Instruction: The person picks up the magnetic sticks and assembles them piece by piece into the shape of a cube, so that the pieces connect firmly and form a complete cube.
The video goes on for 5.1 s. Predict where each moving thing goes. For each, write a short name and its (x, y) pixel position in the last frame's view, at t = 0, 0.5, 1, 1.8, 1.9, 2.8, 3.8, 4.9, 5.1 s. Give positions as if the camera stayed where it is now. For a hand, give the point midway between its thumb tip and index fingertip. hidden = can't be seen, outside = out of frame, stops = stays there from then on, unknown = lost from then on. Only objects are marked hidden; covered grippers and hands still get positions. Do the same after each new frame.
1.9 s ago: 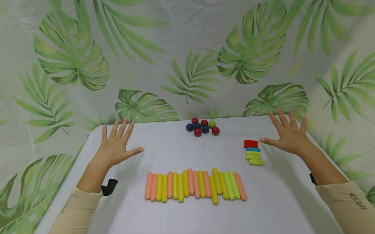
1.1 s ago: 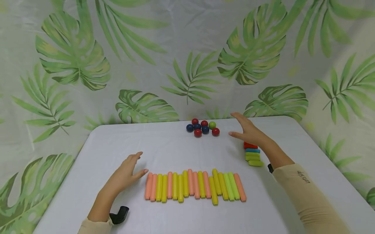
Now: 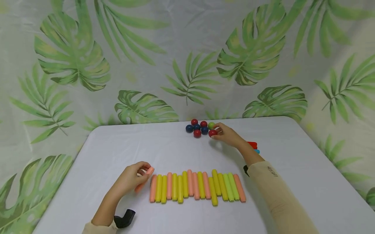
long pink magnetic stick: (145, 179) (172, 156) (179, 157) (176, 150) (176, 150) (178, 151) (174, 152) (169, 151) (170, 151)
red magnetic ball: (213, 133) (192, 138) (186, 141) (178, 134) (178, 134) (183, 136) (176, 136) (167, 135) (167, 135)
long pink magnetic stick: (240, 187) (240, 187) (240, 187) (240, 187) (240, 184) (197, 138) (190, 137) (182, 132) (182, 132)
left hand: (155, 170) (181, 150) (187, 142) (180, 135) (180, 135) (185, 137) (186, 137) (177, 133) (177, 133)
right hand: (213, 132) (195, 138) (190, 140) (241, 185) (243, 186) (200, 140) (197, 134) (200, 130) (200, 128)

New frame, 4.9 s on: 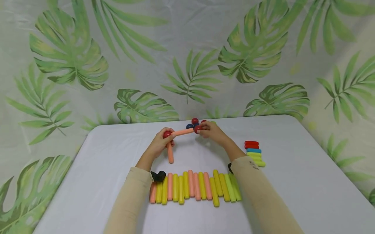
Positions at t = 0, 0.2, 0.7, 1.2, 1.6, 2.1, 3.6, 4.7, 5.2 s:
long pink magnetic stick: (170, 151) (170, 151) (172, 157) (171, 156) (172, 155) (172, 155) (180, 162) stops
red magnetic ball: (168, 135) (167, 134) (168, 139) (166, 138) (167, 138) (166, 138) (166, 153) hidden hidden
long pink magnetic stick: (183, 132) (183, 132) (183, 134) (180, 132) (180, 133) (179, 132) (176, 138) (172, 140) (168, 142)
red magnetic ball: (197, 129) (197, 129) (195, 128) (192, 126) (192, 125) (190, 125) (180, 130) (175, 132) (168, 135)
long lime green magnetic stick: (236, 187) (236, 187) (236, 187) (236, 187) (235, 186) (225, 155) (191, 135) (188, 137) (182, 137)
left hand: (178, 133) (178, 133) (181, 136) (180, 135) (180, 134) (179, 134) (178, 145) (177, 159) (178, 160)
right hand: (200, 129) (200, 128) (198, 128) (215, 146) (236, 182) (226, 156) (197, 136) (193, 170) (197, 156)

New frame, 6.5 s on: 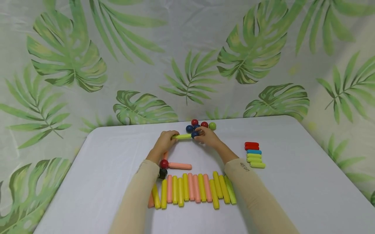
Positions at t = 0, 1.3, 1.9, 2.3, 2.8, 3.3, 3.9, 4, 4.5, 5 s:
long pink magnetic stick: (180, 166) (180, 165) (185, 159) (185, 161) (185, 160) (186, 161) (188, 158) stops
long pink magnetic stick: (166, 155) (166, 155) (167, 143) (170, 144) stops
green magnetic ball: (212, 126) (212, 129) (200, 151) (202, 156) stops
long lime green magnetic stick: (230, 190) (230, 190) (230, 190) (230, 190) (231, 189) (215, 147) (199, 146) (199, 146) (198, 147) (199, 149)
long pink magnetic stick: (151, 200) (151, 200) (140, 206) stops
left hand: (182, 137) (183, 164) (188, 160) (187, 161) (188, 162) (188, 162) (189, 152) (189, 143) (185, 137) (185, 137)
right hand: (197, 134) (213, 129) (205, 154) (208, 156) (230, 183) (216, 142) (201, 141) (201, 141) (200, 142) (201, 137)

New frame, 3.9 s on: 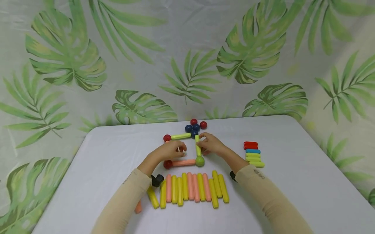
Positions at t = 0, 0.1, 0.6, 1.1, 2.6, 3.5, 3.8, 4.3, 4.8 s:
long lime green magnetic stick: (181, 136) (185, 136) (183, 138) (184, 137) (191, 138) stops
dark blue magnetic ball: (195, 134) (195, 134) (195, 136) (196, 137) (203, 138) stops
short lime green magnetic stick: (257, 164) (257, 164) (257, 164) (257, 164) (256, 163) (238, 160) (209, 151) (200, 154) (201, 156)
long yellow magnetic stick: (163, 194) (163, 194) (163, 194) (163, 194) (163, 194) (162, 188) (161, 184) (160, 177) (179, 149)
left hand: (188, 152) (188, 143) (184, 137) (185, 137) (166, 172) (167, 178) (166, 175) (169, 171) (185, 149)
right hand: (200, 140) (200, 141) (199, 142) (201, 137) (257, 163) (240, 162) (213, 154) (204, 157) (204, 158)

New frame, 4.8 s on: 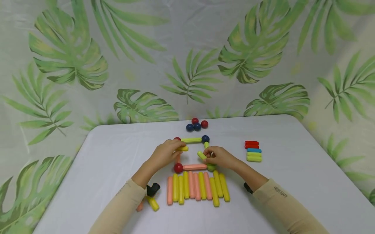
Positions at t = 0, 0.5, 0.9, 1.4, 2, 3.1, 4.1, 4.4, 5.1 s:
long lime green magnetic stick: (206, 145) (206, 145) (206, 145) (206, 145) (206, 145) (206, 145) (211, 150) stops
long yellow magnetic stick: (180, 149) (192, 149) (188, 139) (191, 141) (191, 145) stops
long pink magnetic stick: (170, 190) (170, 190) (170, 190) (170, 190) (170, 190) (170, 190) (170, 190) (170, 191) (166, 183)
left hand: (187, 149) (197, 150) (195, 140) (191, 135) (186, 136) (179, 139) (174, 166) (178, 181) (171, 173)
right hand: (205, 158) (206, 158) (206, 158) (206, 158) (206, 158) (207, 159) (212, 159) (213, 158) (212, 139)

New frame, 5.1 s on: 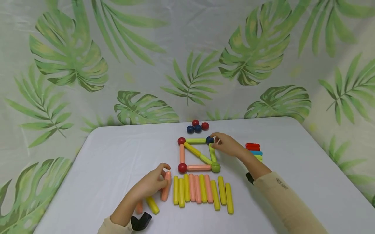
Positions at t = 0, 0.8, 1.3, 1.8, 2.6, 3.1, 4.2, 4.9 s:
long pink magnetic stick: (166, 186) (174, 167) (181, 159) (182, 159) (183, 160) stops
red magnetic ball: (205, 126) (207, 128) (204, 123) (185, 143) (182, 148) (181, 149) (180, 149) (175, 151)
long yellow magnetic stick: (229, 198) (229, 198) (229, 198) (229, 198) (229, 198) (229, 198) (199, 150) (195, 148)
left hand: (172, 175) (178, 162) (185, 155) (186, 156) (184, 148) (183, 149) (184, 148) (188, 150)
right hand: (212, 141) (207, 126) (206, 123) (189, 143) (188, 147) (227, 188) (200, 150) (206, 126)

